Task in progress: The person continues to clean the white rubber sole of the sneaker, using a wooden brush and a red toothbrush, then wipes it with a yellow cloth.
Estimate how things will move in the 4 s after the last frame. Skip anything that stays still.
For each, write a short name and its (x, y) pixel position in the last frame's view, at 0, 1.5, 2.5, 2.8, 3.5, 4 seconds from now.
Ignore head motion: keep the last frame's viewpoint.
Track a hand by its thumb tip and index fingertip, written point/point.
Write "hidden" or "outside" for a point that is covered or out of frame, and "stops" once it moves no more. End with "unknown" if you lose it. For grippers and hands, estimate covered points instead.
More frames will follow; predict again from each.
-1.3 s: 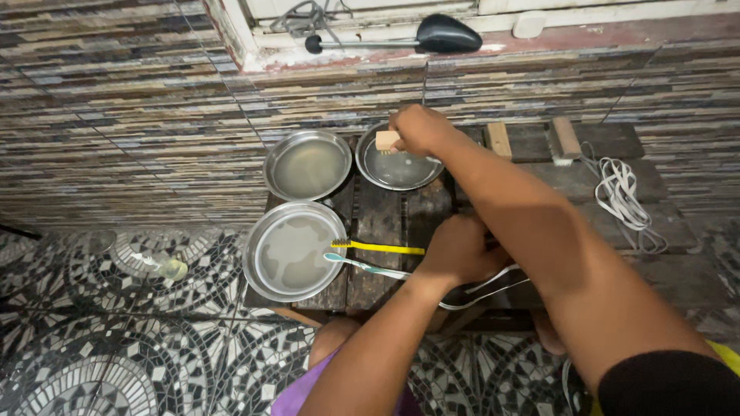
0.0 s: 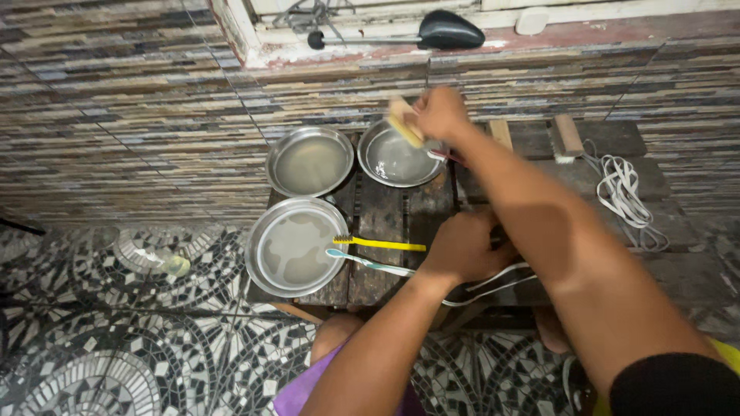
wooden scrub brush with yellow bristles: (406, 121) (421, 117) (559, 174) (537, 202) (516, 196) (492, 210)
black sneaker with white sole: (483, 278) (487, 278) (484, 234) (482, 237) (479, 232) (472, 237)
left hand: (519, 242)/(503, 232) (525, 252)/(511, 238) (470, 198)/(460, 207) (471, 199)/(463, 206) (463, 197)/(455, 211) (457, 197)/(452, 208)
right hand: (403, 118)/(416, 120) (415, 118)/(441, 120) (587, 175)/(570, 152) (547, 219)/(543, 179) (493, 229)/(491, 205) (481, 237)/(477, 216)

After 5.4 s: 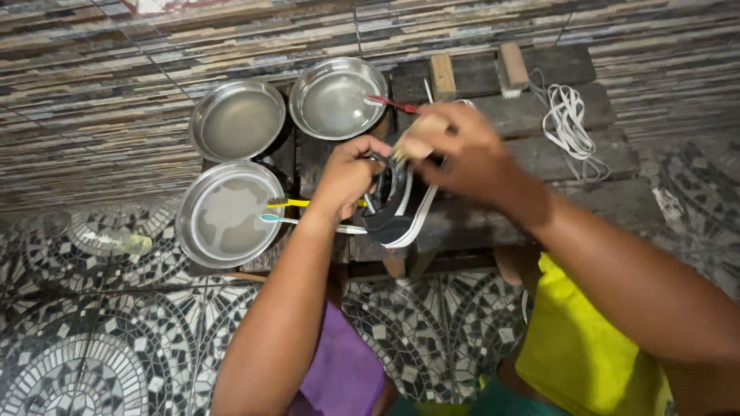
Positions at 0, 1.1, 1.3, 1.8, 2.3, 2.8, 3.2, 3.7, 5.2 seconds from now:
wooden scrub brush with yellow bristles: (421, 136) (443, 125) (444, 132) (435, 131) (416, 154) (416, 154) (416, 161) (446, 125) (463, 136)
black sneaker with white sole: (408, 187) (414, 186) (413, 186) (412, 187) (412, 194) (409, 195) (407, 198) (415, 186) (427, 185)
left hand: (385, 166)/(393, 153) (390, 149)/(396, 135) (391, 148)/(396, 134) (396, 152)/(399, 135) (399, 154)/(400, 137) (397, 154)/(401, 135) (394, 152)/(399, 134) (396, 153)/(400, 135) (412, 158)/(405, 152)
right hand: (413, 171)/(405, 143) (435, 150)/(430, 119) (435, 155)/(430, 127) (422, 165)/(421, 139) (415, 180)/(411, 157) (412, 192)/(402, 172) (421, 198)/(409, 176) (434, 157)/(427, 131) (452, 162)/(447, 133)

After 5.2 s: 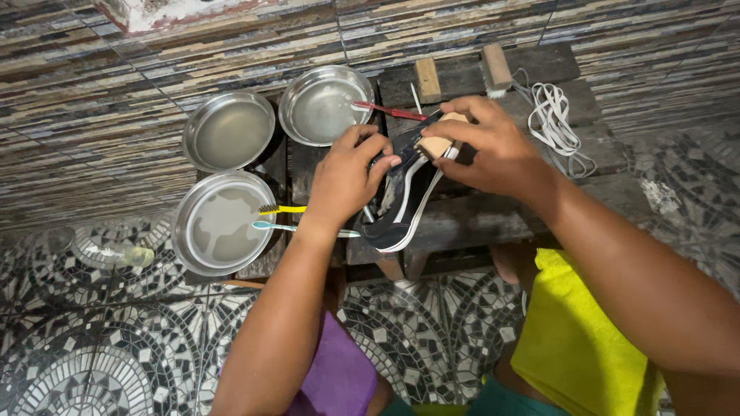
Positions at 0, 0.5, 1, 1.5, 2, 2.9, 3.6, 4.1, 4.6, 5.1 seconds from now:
wooden scrub brush with yellow bristles: (443, 135) (441, 136) (425, 130) (394, 174) (430, 130) (410, 158) (419, 142) (429, 141) (407, 161) (438, 126)
left hand: (395, 159)/(388, 154) (387, 151)/(377, 159) (378, 145)/(376, 161) stops
right hand: (434, 162)/(427, 133) (432, 160)/(426, 134) (411, 165)/(406, 138) (392, 196)/(383, 175) (416, 162)/(411, 140) (404, 187)/(394, 160) (416, 179)/(409, 150) (421, 174)/(412, 145) (408, 184)/(396, 157) (423, 160)/(420, 132)

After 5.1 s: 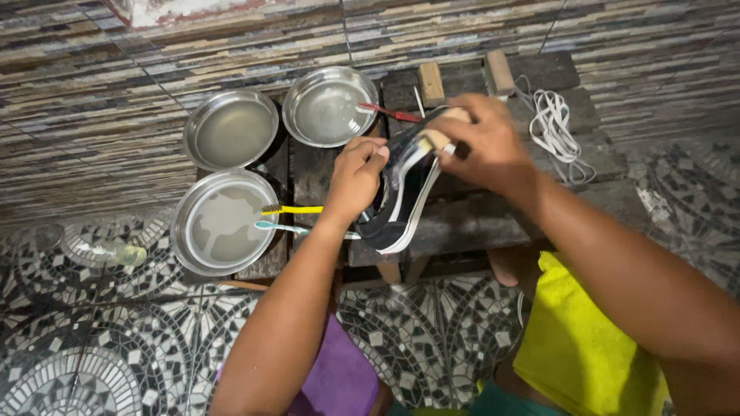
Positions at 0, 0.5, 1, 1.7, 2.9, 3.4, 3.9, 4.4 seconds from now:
wooden scrub brush with yellow bristles: (445, 128) (428, 149) (409, 170) (448, 117) (422, 129) (428, 121) (433, 114) (438, 104)
left hand: (386, 149)/(384, 164) (387, 148)/(384, 164) (388, 149)/(384, 165) (389, 149)/(386, 164) (393, 151)/(391, 162) (393, 151)/(396, 151) (394, 152)/(396, 152) (394, 149)/(392, 158)
right hand: (430, 162)/(427, 134) (417, 175)/(414, 158) (412, 186)/(403, 155) (434, 154)/(427, 123) (424, 155)/(413, 128) (433, 144)/(414, 121) (434, 137)/(418, 112) (428, 140)/(417, 111)

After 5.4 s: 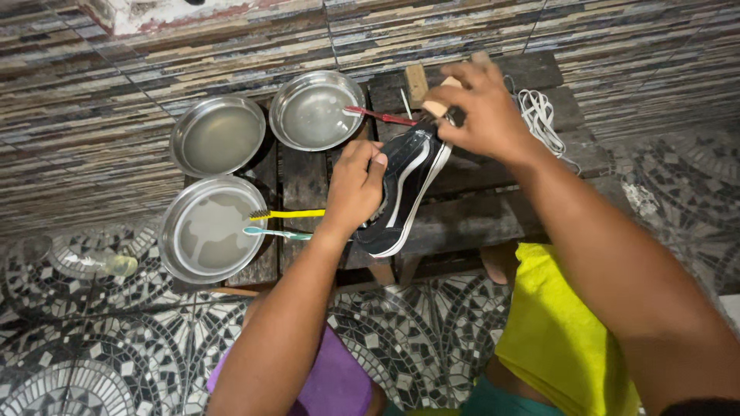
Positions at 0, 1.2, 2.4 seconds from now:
wooden scrub brush with yellow bristles: (442, 98) (422, 125) (407, 130)
right hand: (435, 126)/(424, 100) (420, 147)/(408, 124) (409, 158)/(394, 138)

